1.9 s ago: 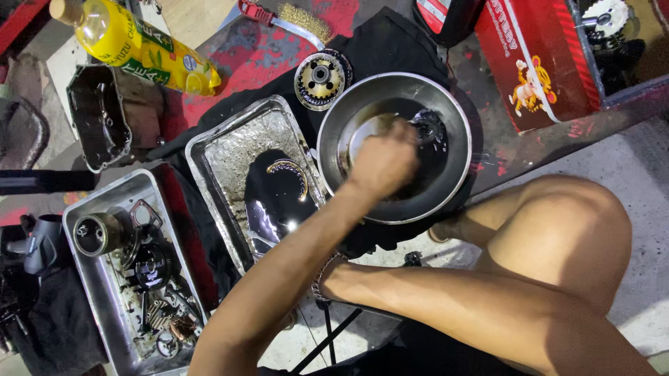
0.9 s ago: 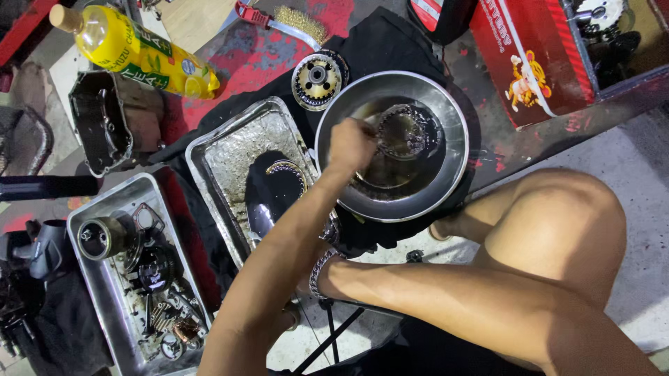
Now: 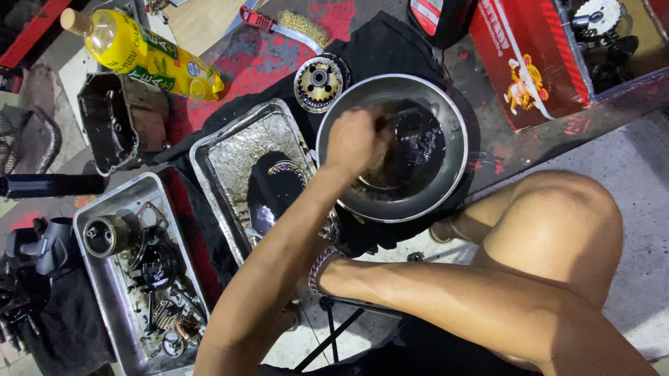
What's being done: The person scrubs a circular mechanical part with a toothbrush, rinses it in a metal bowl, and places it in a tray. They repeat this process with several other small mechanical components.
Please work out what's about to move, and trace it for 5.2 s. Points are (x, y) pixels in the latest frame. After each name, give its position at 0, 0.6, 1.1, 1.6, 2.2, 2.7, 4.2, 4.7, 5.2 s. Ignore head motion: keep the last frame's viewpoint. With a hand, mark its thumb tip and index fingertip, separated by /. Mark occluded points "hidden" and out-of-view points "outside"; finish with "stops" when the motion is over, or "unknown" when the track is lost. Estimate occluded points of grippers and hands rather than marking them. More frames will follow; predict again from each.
toothed metal clutch ring: (410, 136) (386, 121) (385, 109) (383, 91) (315, 84) (306, 102) (277, 201) (270, 210) (270, 198)
white toothbrush: hidden hidden hidden hidden hidden hidden (287, 190) (275, 200) (285, 195)
left hand: (386, 132)/(385, 115) (360, 135)/(360, 120) (356, 128)/(356, 114) (341, 128)/(343, 115) (302, 98)/(301, 100) (288, 108)/(289, 108) (256, 215)/(261, 213) (249, 218)/(254, 215) (247, 209)/(254, 205)
right hand: (285, 270)/(283, 264) (282, 262)/(283, 258) (285, 263)/(286, 259) (287, 262)/(286, 260) (294, 270)/(291, 267) (301, 262)/(297, 255) (310, 208)/(295, 187) (306, 214)/(285, 204) (315, 206)/(297, 197)

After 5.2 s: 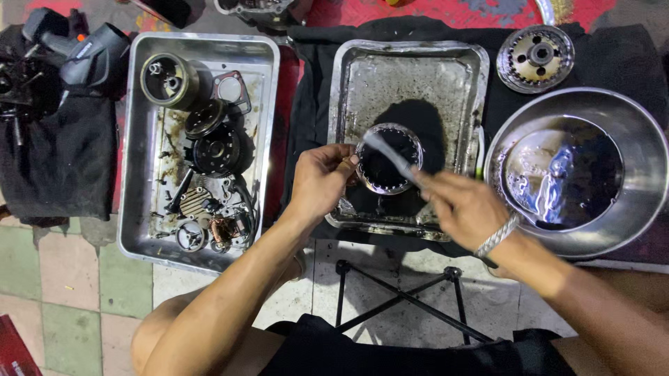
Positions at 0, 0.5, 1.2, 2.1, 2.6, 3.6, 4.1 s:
toothed metal clutch ring: (388, 159) (381, 157) (360, 139) (388, 159) (389, 164) (358, 136) (371, 140)
white toothbrush: (398, 162) (415, 153) (392, 192) (405, 160) (390, 174) (401, 189) (393, 191)
left hand: (355, 157)/(360, 155) (353, 157)/(355, 153) (336, 149)/(339, 145) (357, 159)/(360, 155) (357, 163)/(362, 162) (333, 146)/(335, 144) (341, 150)/(345, 148)
right hand: (429, 194)/(413, 172) (434, 189)/(425, 163) (416, 227)/(404, 200) (423, 200)/(411, 174) (418, 204)/(404, 179) (421, 224)/(410, 198) (417, 227)/(402, 197)

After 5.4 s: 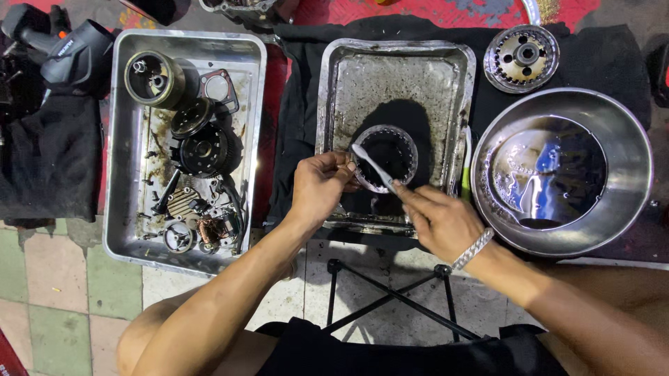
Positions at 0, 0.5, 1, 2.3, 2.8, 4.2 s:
toothed metal clutch ring: (384, 159) (382, 158) (359, 140) (375, 152) (361, 140) (360, 132)
white toothbrush: (382, 174) (402, 153) (405, 168) (409, 157) (398, 185) (414, 166)
left hand: (353, 162)/(358, 162) (354, 163)/(357, 161) (331, 147)/(333, 144) (345, 156)/(348, 154) (334, 150)/(336, 147) (326, 146)/(331, 141)
right hand: (413, 207)/(398, 177) (423, 194)/(413, 164) (428, 206)/(417, 179) (426, 196)/(419, 169) (420, 223)/(410, 198) (436, 202)/(424, 178)

